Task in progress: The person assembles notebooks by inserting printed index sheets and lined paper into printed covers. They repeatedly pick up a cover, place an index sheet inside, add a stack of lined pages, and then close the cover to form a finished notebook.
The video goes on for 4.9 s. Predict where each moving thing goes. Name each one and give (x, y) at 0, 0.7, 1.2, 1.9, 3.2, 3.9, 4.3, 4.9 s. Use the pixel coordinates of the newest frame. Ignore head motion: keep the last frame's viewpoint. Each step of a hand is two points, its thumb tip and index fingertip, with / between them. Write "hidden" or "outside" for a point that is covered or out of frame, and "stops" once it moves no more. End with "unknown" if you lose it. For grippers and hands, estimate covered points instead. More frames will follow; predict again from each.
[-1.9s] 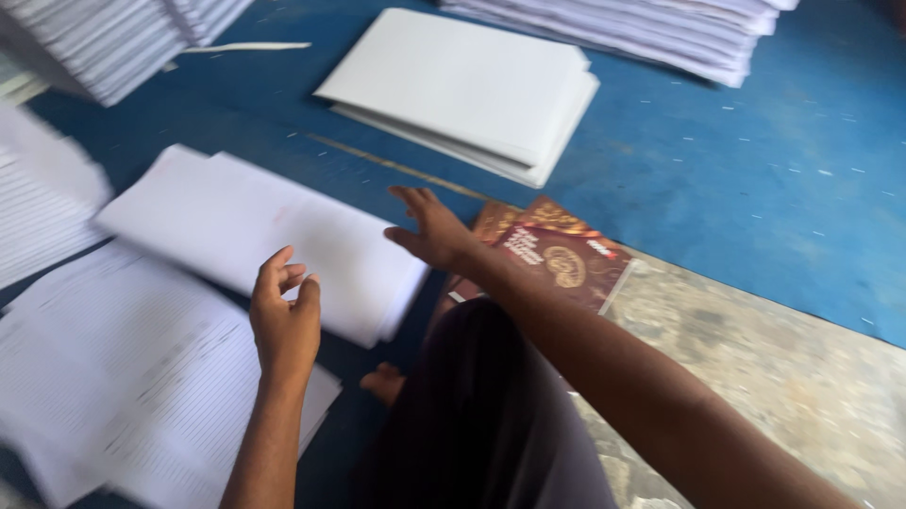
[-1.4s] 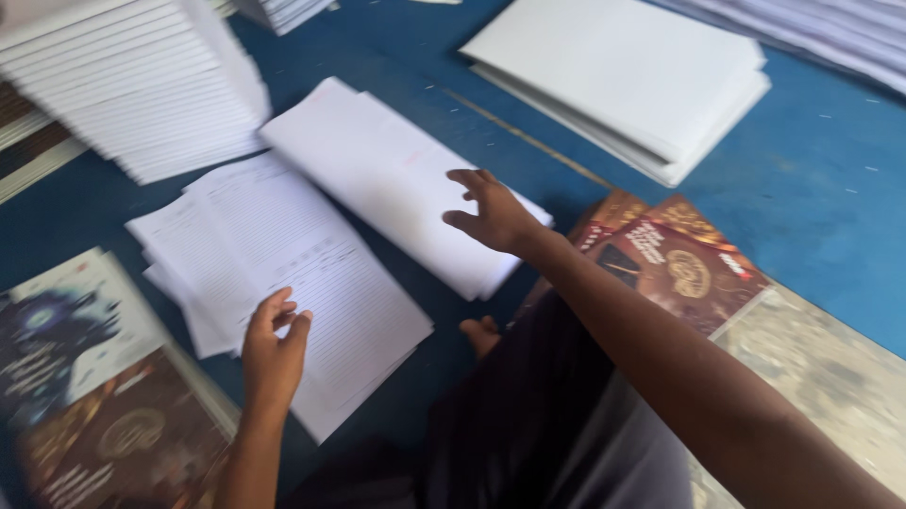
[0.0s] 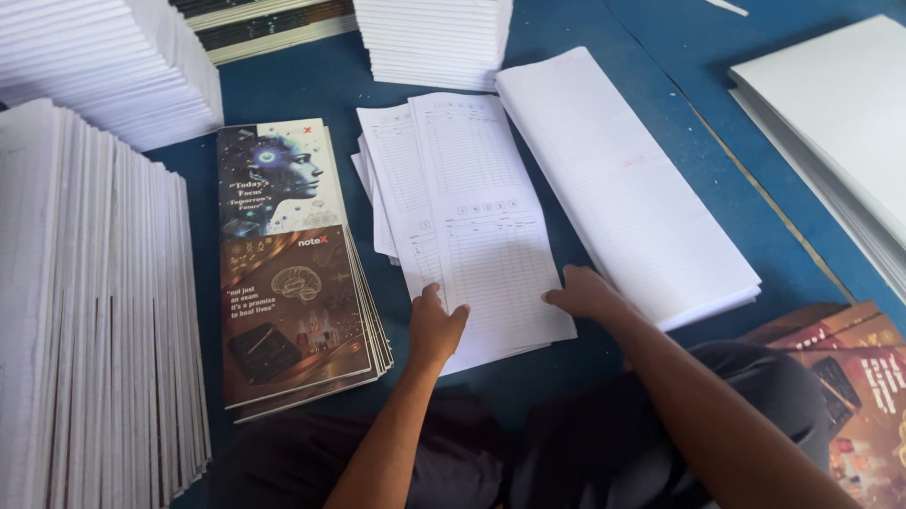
folded printed index sheet: (490, 226) (483, 230) (471, 241) (473, 239) (456, 229) (461, 233) (457, 239) (422, 243)
left hand: (465, 308)/(434, 285) (450, 300)/(455, 308) (439, 311)/(441, 313) (433, 309)/(421, 304) (505, 307)/(496, 311) (467, 285)/(475, 292) (404, 280)/(424, 292) (309, 353)/(312, 370)
right hand: (547, 298)/(570, 281) (535, 286)/(559, 265) (547, 271)/(534, 241) (540, 276)/(544, 282) (514, 267)/(528, 265) (525, 267)/(533, 276) (520, 301)/(548, 273) (529, 297)/(550, 274)

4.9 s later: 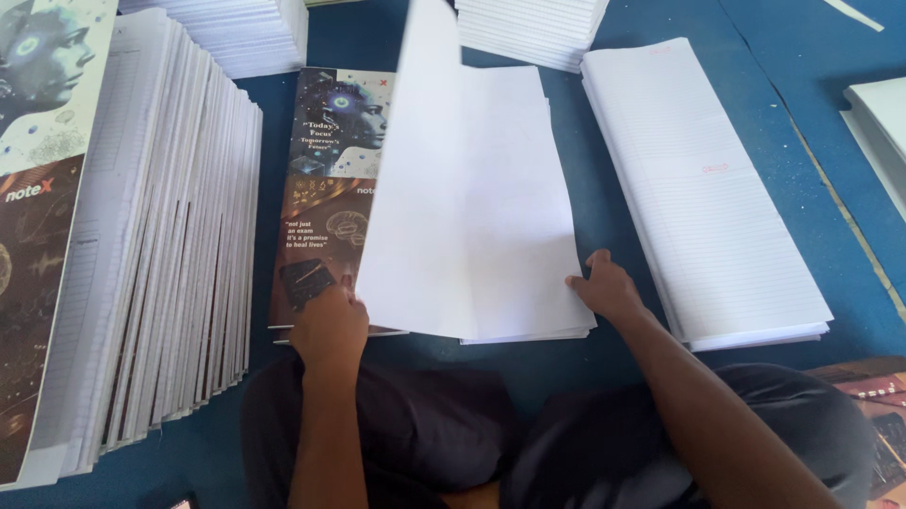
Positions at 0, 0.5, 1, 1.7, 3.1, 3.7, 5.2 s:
folded printed index sheet: (474, 205) (480, 205) (489, 207) stops
folded bundle of lined pages: (701, 188) (701, 188) (701, 188) (701, 188) (701, 188) (696, 177) (650, 188)
left hand: (352, 284)/(351, 302) (366, 311)/(357, 302) (442, 276)/(408, 268) (492, 295)/(468, 259) (625, 281)/(631, 284) (685, 270)/(684, 286) (574, 267)/(571, 279)
right hand: (569, 280)/(595, 262) (575, 283)/(597, 263) (565, 261)/(587, 255) (606, 245)/(615, 250) (662, 248)/(674, 254) (699, 233)/(709, 249) (676, 192)/(685, 185)

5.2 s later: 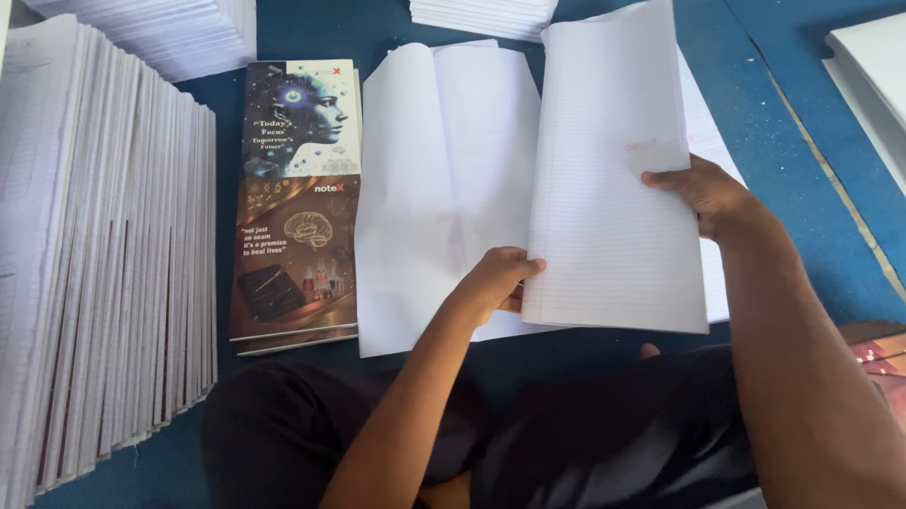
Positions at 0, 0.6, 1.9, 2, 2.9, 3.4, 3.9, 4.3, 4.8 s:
folded printed index sheet: (447, 201) (430, 204) (402, 201) (399, 204) (394, 203) (329, 203) stops
folded bundle of lined pages: (613, 173) (575, 158) (515, 178) (515, 181) (513, 184) (519, 183) (500, 175) (512, 178) (513, 189)
left hand: (541, 259)/(541, 272) (381, 269)/(332, 253) (422, 238)/(416, 244) (429, 238)/(421, 240) (433, 232)/(420, 220) (473, 182)/(465, 177) (535, 154)/(522, 149) (507, 149)/(493, 146) (415, 199)/(408, 187)
right hand: (641, 175)/(653, 164) (604, 165)/(615, 141) (537, 188)/(552, 167) (535, 189)/(550, 167) (536, 191)/(544, 172) (532, 195)/(542, 177) (543, 191)/(537, 179) (548, 188)/(553, 182) (526, 197)/(544, 175)

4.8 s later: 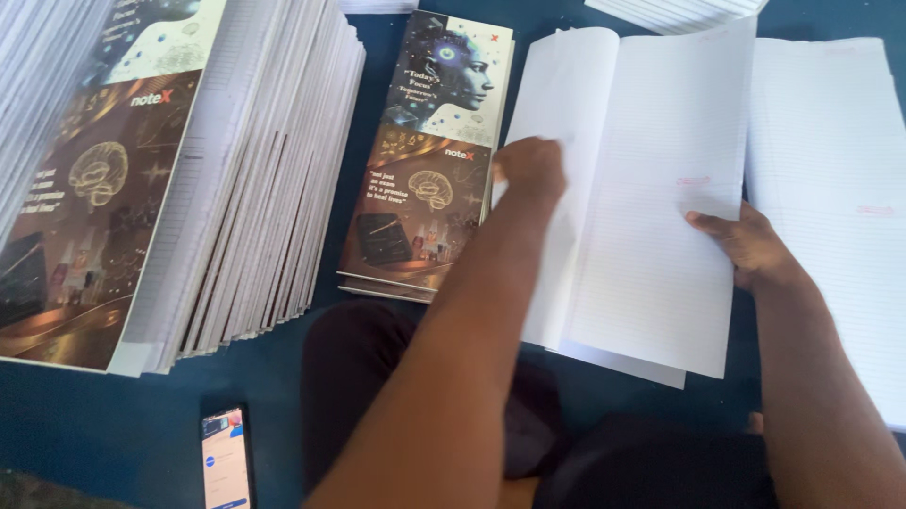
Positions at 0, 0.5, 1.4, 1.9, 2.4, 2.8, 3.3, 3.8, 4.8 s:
folded printed index sheet: (569, 191) (578, 187) (605, 179) (620, 171) (636, 154) (634, 154) (635, 156) (846, 63) (763, 138)
folded bundle of lined pages: (662, 201) (667, 200) (694, 187) (694, 187) (694, 187) (694, 187) (687, 193) (690, 189) (753, 199)
left hand: (546, 182)/(541, 168) (529, 206)/(493, 196) (531, 200)/(503, 211) (526, 202)/(499, 219) (528, 196)/(501, 219) (529, 197)/(504, 220) (516, 186)/(501, 199) (566, 158)/(567, 163) (607, 179)/(607, 177)
right hand: (677, 214)/(699, 195) (689, 217)/(698, 217) (666, 178)/(647, 177) (731, 154)/(684, 177) (751, 143)/(724, 155) (728, 203)/(734, 225) (702, 217)/(724, 234) (708, 209)/(728, 221) (712, 188)/(718, 182)

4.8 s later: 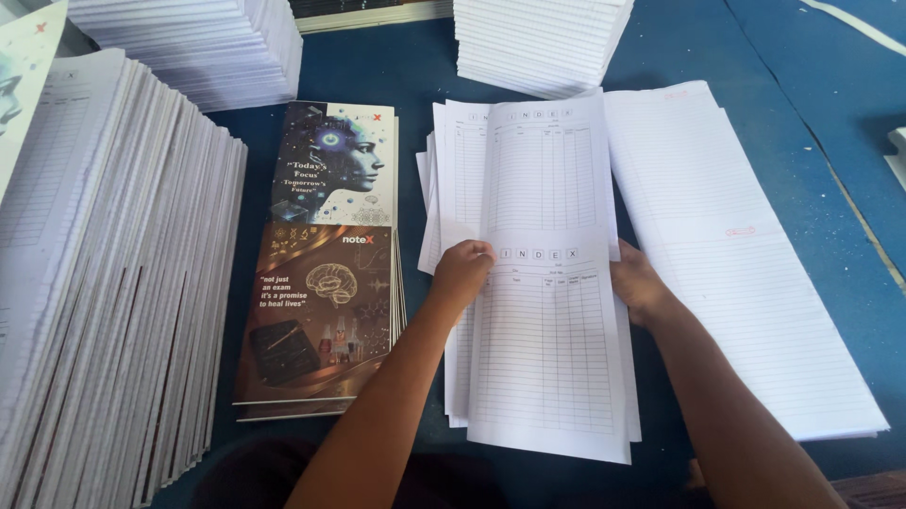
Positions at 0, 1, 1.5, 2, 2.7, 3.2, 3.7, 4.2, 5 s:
folded printed index sheet: (546, 271) (533, 257) (535, 249) (535, 248) (536, 250) (535, 244) (542, 232) (529, 237) (533, 279)
left hand: (492, 257)/(494, 253) (452, 224)/(472, 227) (452, 215)/(474, 222) (452, 216)/(470, 219) (457, 218)/(471, 224) (485, 219)/(488, 212) (483, 213)/(493, 204) (485, 215)/(490, 207) (482, 288)/(480, 279)
right hand: (582, 252)/(589, 241) (566, 249)/(574, 227) (572, 250)/(574, 228) (571, 248)/(573, 228) (568, 250)/(572, 231) (574, 248)/(575, 230) (604, 221)/(583, 223) (565, 261)/(567, 255) (555, 278)/(568, 271)

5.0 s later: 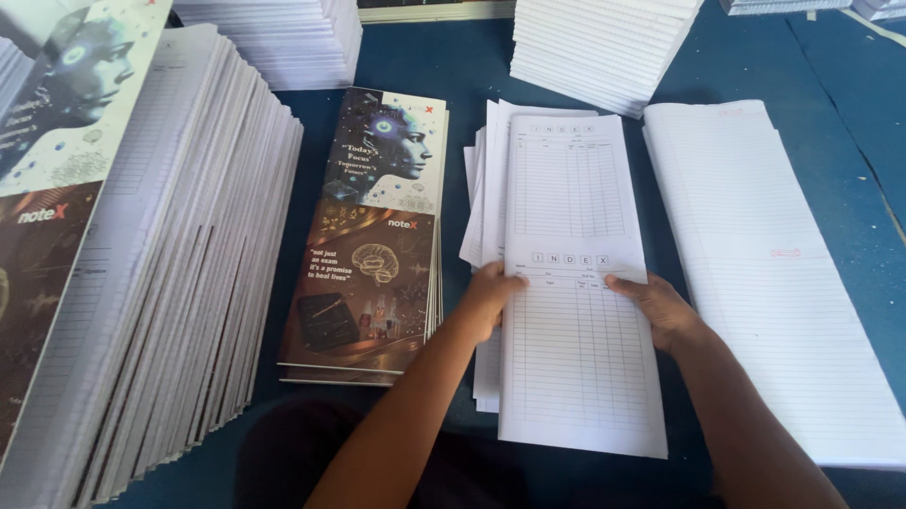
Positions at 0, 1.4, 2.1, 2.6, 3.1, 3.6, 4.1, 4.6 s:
folded printed index sheet: (578, 276) (563, 274) (564, 277) (564, 279) (564, 278) (564, 275) (597, 254) (658, 227)
printed noteX notebook cover: (372, 222) (371, 234) (369, 229) (366, 223) (358, 225) (371, 221) (432, 210) (481, 241)
left hand: (525, 279)/(522, 271) (440, 332)/(399, 273) (429, 332)/(424, 280) (429, 328)/(413, 269) (391, 296)/(354, 240) (394, 281)/(339, 224) (470, 301)/(422, 232) (540, 339)/(511, 279)
right hand: (602, 277)/(612, 272) (590, 283)/(596, 271) (587, 284)/(596, 272) (587, 286)/(594, 272) (588, 284)/(593, 270) (592, 281)/(596, 263) (624, 263)/(631, 242) (702, 245)/(712, 226)

